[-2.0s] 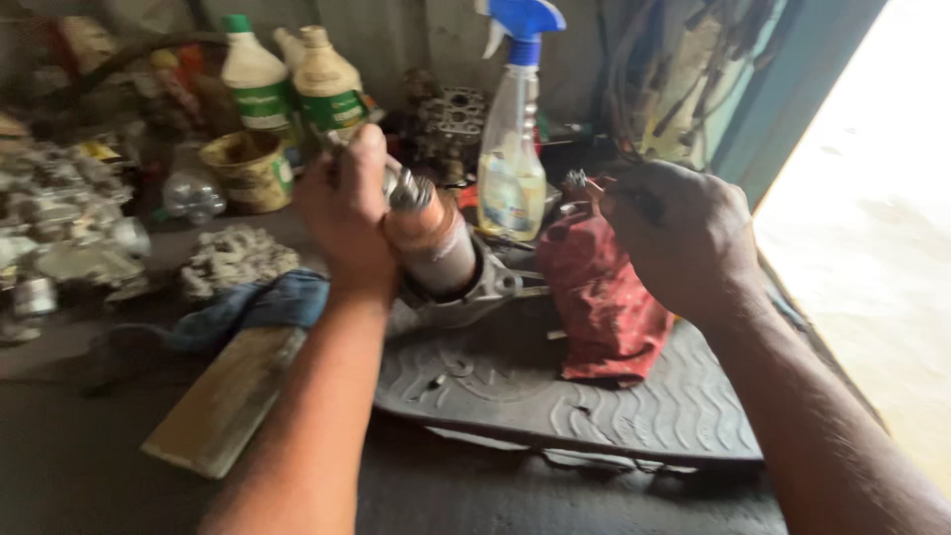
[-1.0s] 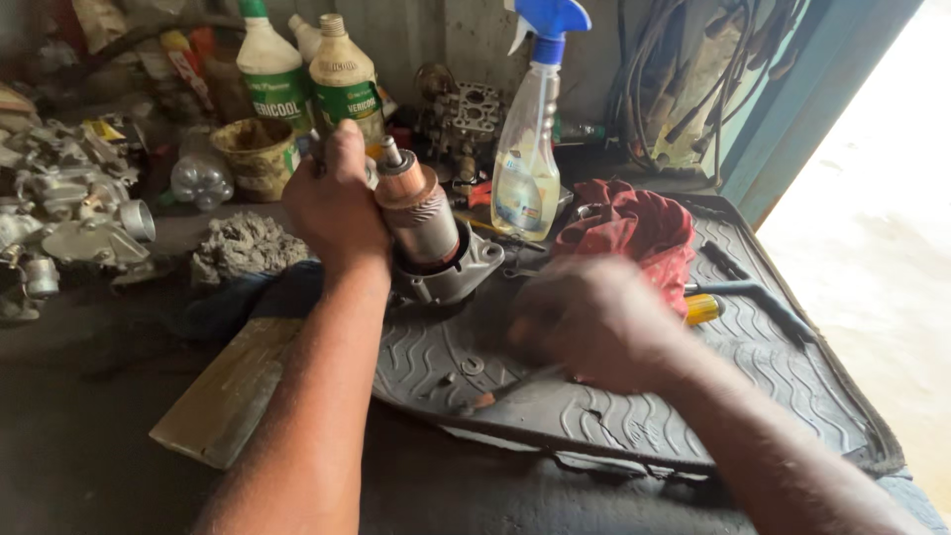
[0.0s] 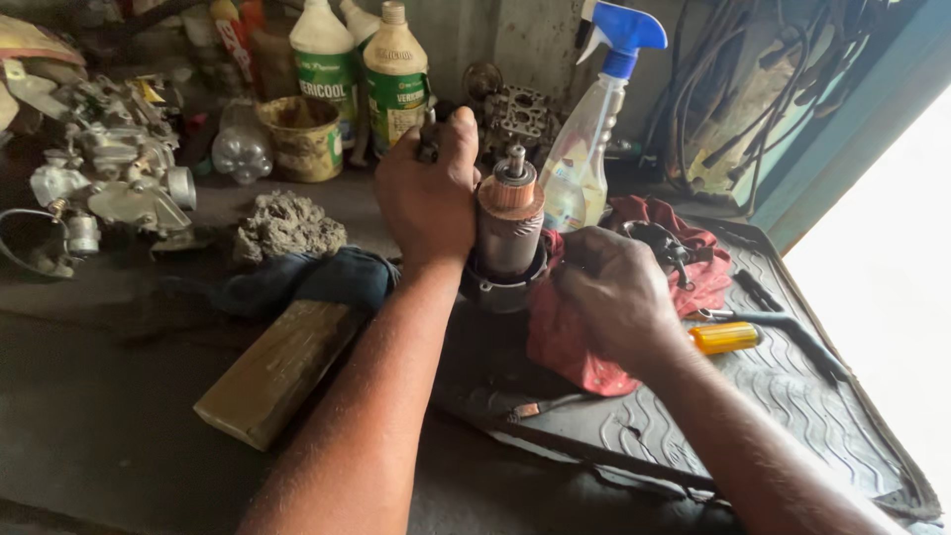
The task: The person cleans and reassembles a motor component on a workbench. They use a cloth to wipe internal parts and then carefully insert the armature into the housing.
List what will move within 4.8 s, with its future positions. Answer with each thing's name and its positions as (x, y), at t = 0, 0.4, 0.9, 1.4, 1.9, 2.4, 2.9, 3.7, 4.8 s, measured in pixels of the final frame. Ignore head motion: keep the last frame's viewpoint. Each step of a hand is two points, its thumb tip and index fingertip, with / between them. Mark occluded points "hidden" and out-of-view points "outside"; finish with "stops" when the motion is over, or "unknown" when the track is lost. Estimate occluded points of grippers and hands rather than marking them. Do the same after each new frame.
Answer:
starter motor armature in metal housing: (507, 238) (506, 239) (494, 227) (492, 240) (496, 231) (501, 231) (504, 235) (487, 241) (500, 243)
red wiping cloth: (568, 330) (561, 322) (567, 321) (566, 332) (569, 323) (551, 338) (561, 336) (623, 310) (581, 336)
left hand: (466, 116)/(461, 153) (460, 117)/(448, 132) (438, 117)/(429, 130) (444, 121)/(444, 139) (449, 114)/(453, 136) (463, 118)/(444, 122) (459, 119)/(444, 126) (442, 119)/(452, 141) (460, 120)/(454, 132)
right hand: (565, 282)/(547, 254) (569, 254)/(571, 249) (562, 261)/(553, 228) (583, 296)/(553, 277) (568, 302)/(558, 281) (550, 301)/(550, 253) (568, 298)/(562, 240) (637, 246)/(641, 228) (549, 282)/(545, 263)

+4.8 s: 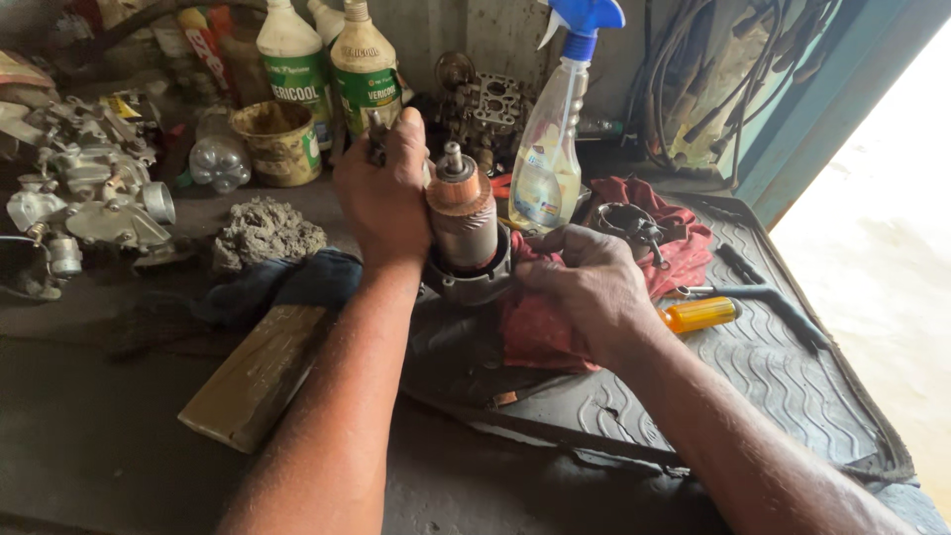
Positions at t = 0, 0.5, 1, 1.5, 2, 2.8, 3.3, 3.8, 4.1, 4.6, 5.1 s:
red wiping cloth: (538, 321) (646, 273) (651, 297) (622, 325) (693, 269) stops
small thin cleaning brush: (532, 389) (532, 389) (532, 389) (532, 389) (543, 331) (560, 233) (560, 229) (556, 234) (550, 234) stops
left hand: (410, 113)/(411, 125) (418, 119)/(418, 142) (419, 121)/(430, 154) (418, 117)/(425, 137) (411, 125)/(422, 154) (415, 114)/(420, 148) (420, 116)/(422, 144) (412, 118)/(417, 146) (410, 117)/(413, 143) (410, 111)/(414, 137) (418, 116)/(405, 126)
right hand: (518, 269)/(514, 250) (727, 186)/(731, 175) (677, 193)/(673, 179) (617, 245)/(615, 226) (556, 367)/(528, 342) (562, 235)/(555, 222) (547, 239)/(536, 227) (546, 244)/(538, 235) (539, 247)/(533, 235) (538, 241)/(536, 231) (547, 238)/(544, 226)

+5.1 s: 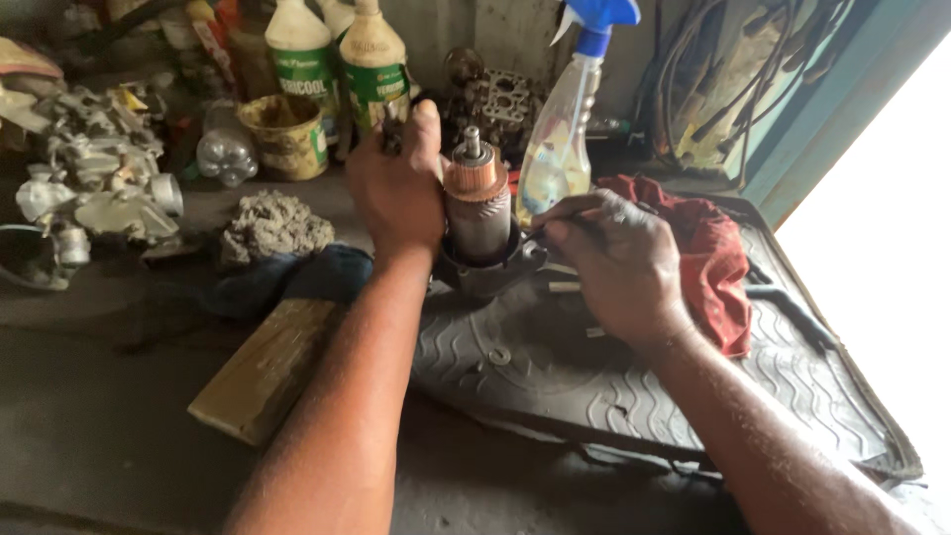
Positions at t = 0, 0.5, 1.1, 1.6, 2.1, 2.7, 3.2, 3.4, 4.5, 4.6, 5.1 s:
starter motor armature in metal housing: (478, 220) (482, 218) (487, 223) (487, 225) (484, 219) (479, 207) (489, 222) (491, 223) (488, 226) (492, 232) (498, 230)
small thin cleaning brush: (565, 218) (601, 218) (589, 216) (578, 213) (573, 218) (594, 216) (581, 215) (587, 207) (571, 213) (566, 218) (580, 210)
left hand: (429, 106)/(415, 116) (431, 99)/(420, 132) (438, 100)/(427, 127) (440, 104)/(421, 129) (431, 101)/(418, 109) (425, 91)/(419, 114) (441, 100)/(426, 116) (446, 101)/(425, 117) (439, 102)/(433, 124) (447, 104)/(433, 121) (460, 104)/(445, 131)
right hand: (558, 230)/(555, 218) (582, 236)/(582, 225) (569, 230)/(566, 216) (563, 216)/(560, 207) (557, 226)/(557, 218) (581, 265)/(569, 236) (570, 214)/(572, 208) (568, 221)/(580, 212) (563, 213)/(567, 217) stops

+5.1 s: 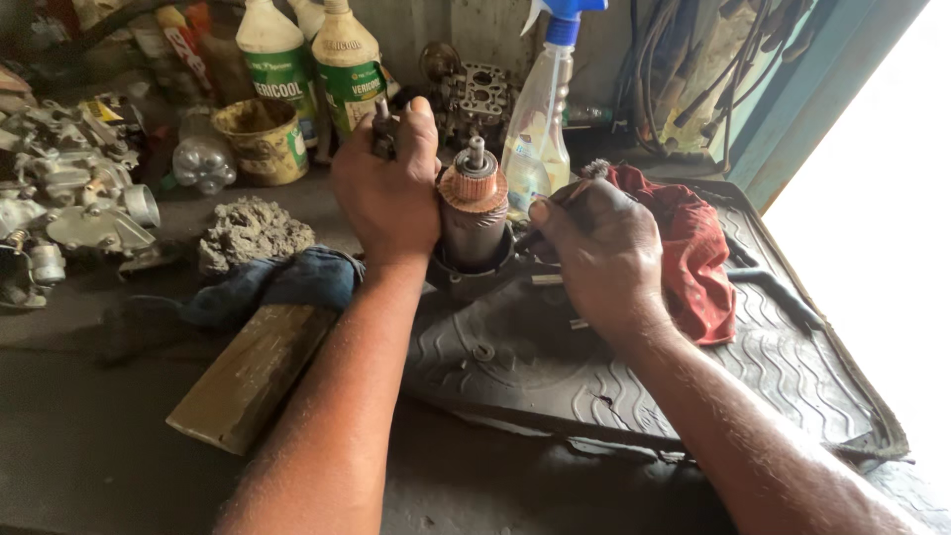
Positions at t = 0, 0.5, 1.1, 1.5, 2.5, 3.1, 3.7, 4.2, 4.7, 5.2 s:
small thin cleaning brush: (556, 205) (540, 214) (541, 202) (540, 213) (534, 223) (590, 192) (542, 228) (550, 225) (561, 214) (548, 230)
left hand: (426, 102)/(416, 131) (415, 108)/(414, 136) (429, 102)/(415, 127) (410, 97)/(404, 112) (424, 95)/(413, 122) (401, 97)/(400, 128) (410, 95)/(410, 125) (404, 94)/(403, 127) (403, 95)/(408, 129) (409, 95)/(412, 128)
right hand: (534, 209)/(542, 217) (523, 223)/(531, 217) (526, 210)/(534, 189) (528, 219)/(537, 200) (518, 234)/(519, 220) (572, 193)/(562, 184) (533, 235)/(526, 217) (535, 238)/(525, 226) (551, 220)/(540, 209) (532, 238)/(526, 221)

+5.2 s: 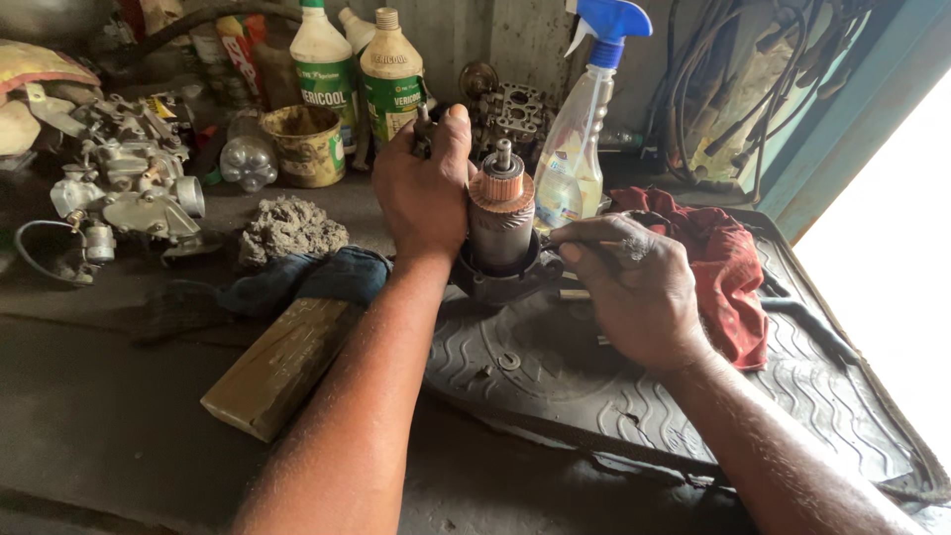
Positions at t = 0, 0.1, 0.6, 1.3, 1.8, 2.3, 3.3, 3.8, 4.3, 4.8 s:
starter motor armature in metal housing: (501, 229) (503, 230) (500, 235) (493, 226) (486, 225) (481, 228) (475, 217) (481, 217) (493, 233) (494, 236)
small thin cleaning brush: (582, 244) (578, 244) (596, 229) (580, 240) (595, 238) (588, 258) (580, 256) (591, 231) (601, 224) (610, 227)
left hand: (460, 110)/(458, 141) (465, 110)/(456, 138) (461, 119)/(458, 147) (447, 114)/(442, 142) (437, 113)/(429, 122) (428, 116)/(436, 131) (421, 107)/(431, 126) (425, 108)/(421, 116) (446, 114)/(441, 144) (451, 114)/(448, 148)
right hand: (567, 250)/(562, 234) (564, 248)/(563, 232) (571, 240)/(570, 235) (562, 246)/(563, 235) (572, 238)/(566, 231) (571, 270)/(557, 256) (559, 262)/(544, 247) (562, 228)/(561, 230) (570, 225)/(570, 240) (577, 234)/(579, 247)

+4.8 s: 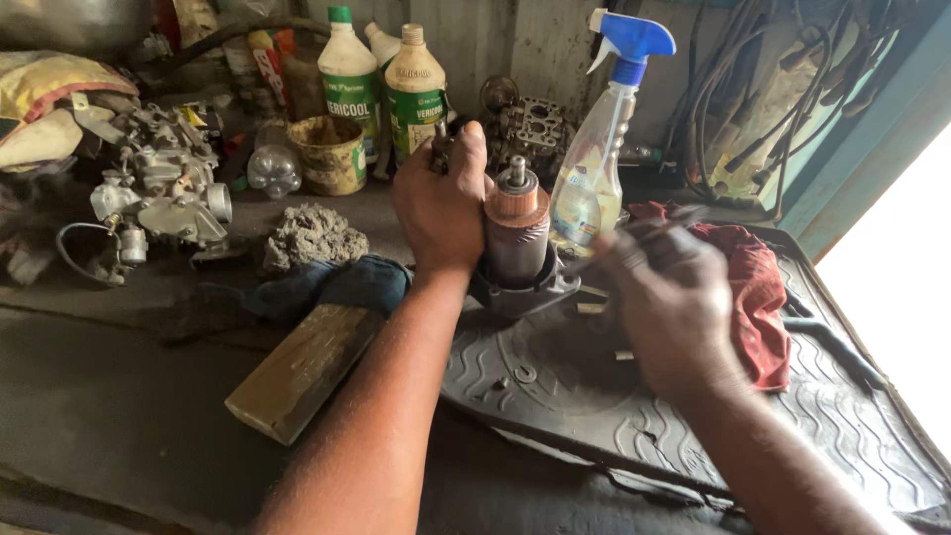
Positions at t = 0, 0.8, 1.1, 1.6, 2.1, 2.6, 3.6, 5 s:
small thin cleaning brush: (632, 239) (619, 233) (617, 240) (611, 243) (599, 237) (634, 229) (651, 230) (596, 281)
left hand: (478, 125)/(473, 157) (497, 129)/(486, 157) (500, 126)/(488, 154) (496, 126)/(484, 152) (492, 128)/(486, 157) (497, 116)/(463, 135) (470, 127)/(462, 136) (487, 116)/(487, 140)
right hand: (599, 245)/(600, 258) (591, 229)/(594, 235) (602, 237)/(600, 253) (586, 237)/(596, 245) (581, 237)/(586, 242) (604, 240)/(601, 251) (628, 236)/(629, 264) (560, 277)/(549, 273)

